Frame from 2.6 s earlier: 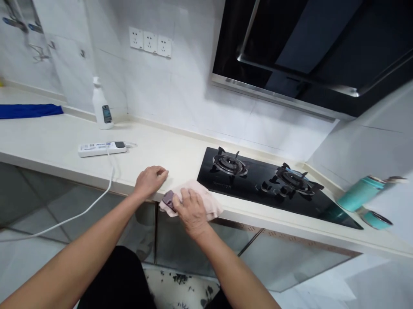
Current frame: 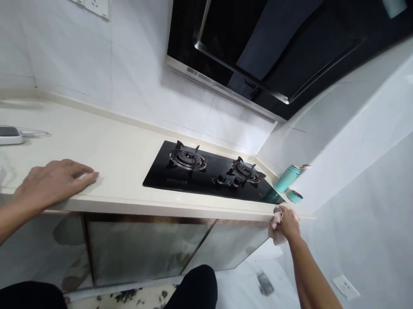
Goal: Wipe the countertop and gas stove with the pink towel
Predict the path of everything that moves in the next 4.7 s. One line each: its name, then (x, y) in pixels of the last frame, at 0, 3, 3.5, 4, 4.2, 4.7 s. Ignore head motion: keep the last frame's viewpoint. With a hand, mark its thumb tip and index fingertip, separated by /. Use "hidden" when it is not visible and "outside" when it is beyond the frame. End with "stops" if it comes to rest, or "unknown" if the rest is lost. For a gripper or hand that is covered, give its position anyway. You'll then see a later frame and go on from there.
pink towel with purple lettering: (278, 225) hidden (283, 229) (216, 231) (249, 230) (225, 232)

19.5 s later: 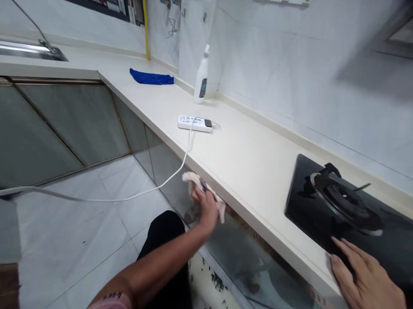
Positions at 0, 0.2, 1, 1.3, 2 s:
pink towel with purple lettering: (205, 193) (231, 222) (233, 260) (210, 215) (266, 308)
left hand: (208, 190)/(199, 180) (234, 224)/(225, 209) (236, 257)/(249, 245) (205, 213)/(201, 201) (266, 289)/(275, 279)
right hand: (332, 258)/(327, 239) (333, 258)/(326, 240) (336, 257)/(324, 236) (337, 255)/(326, 236) (343, 260)/(330, 242)

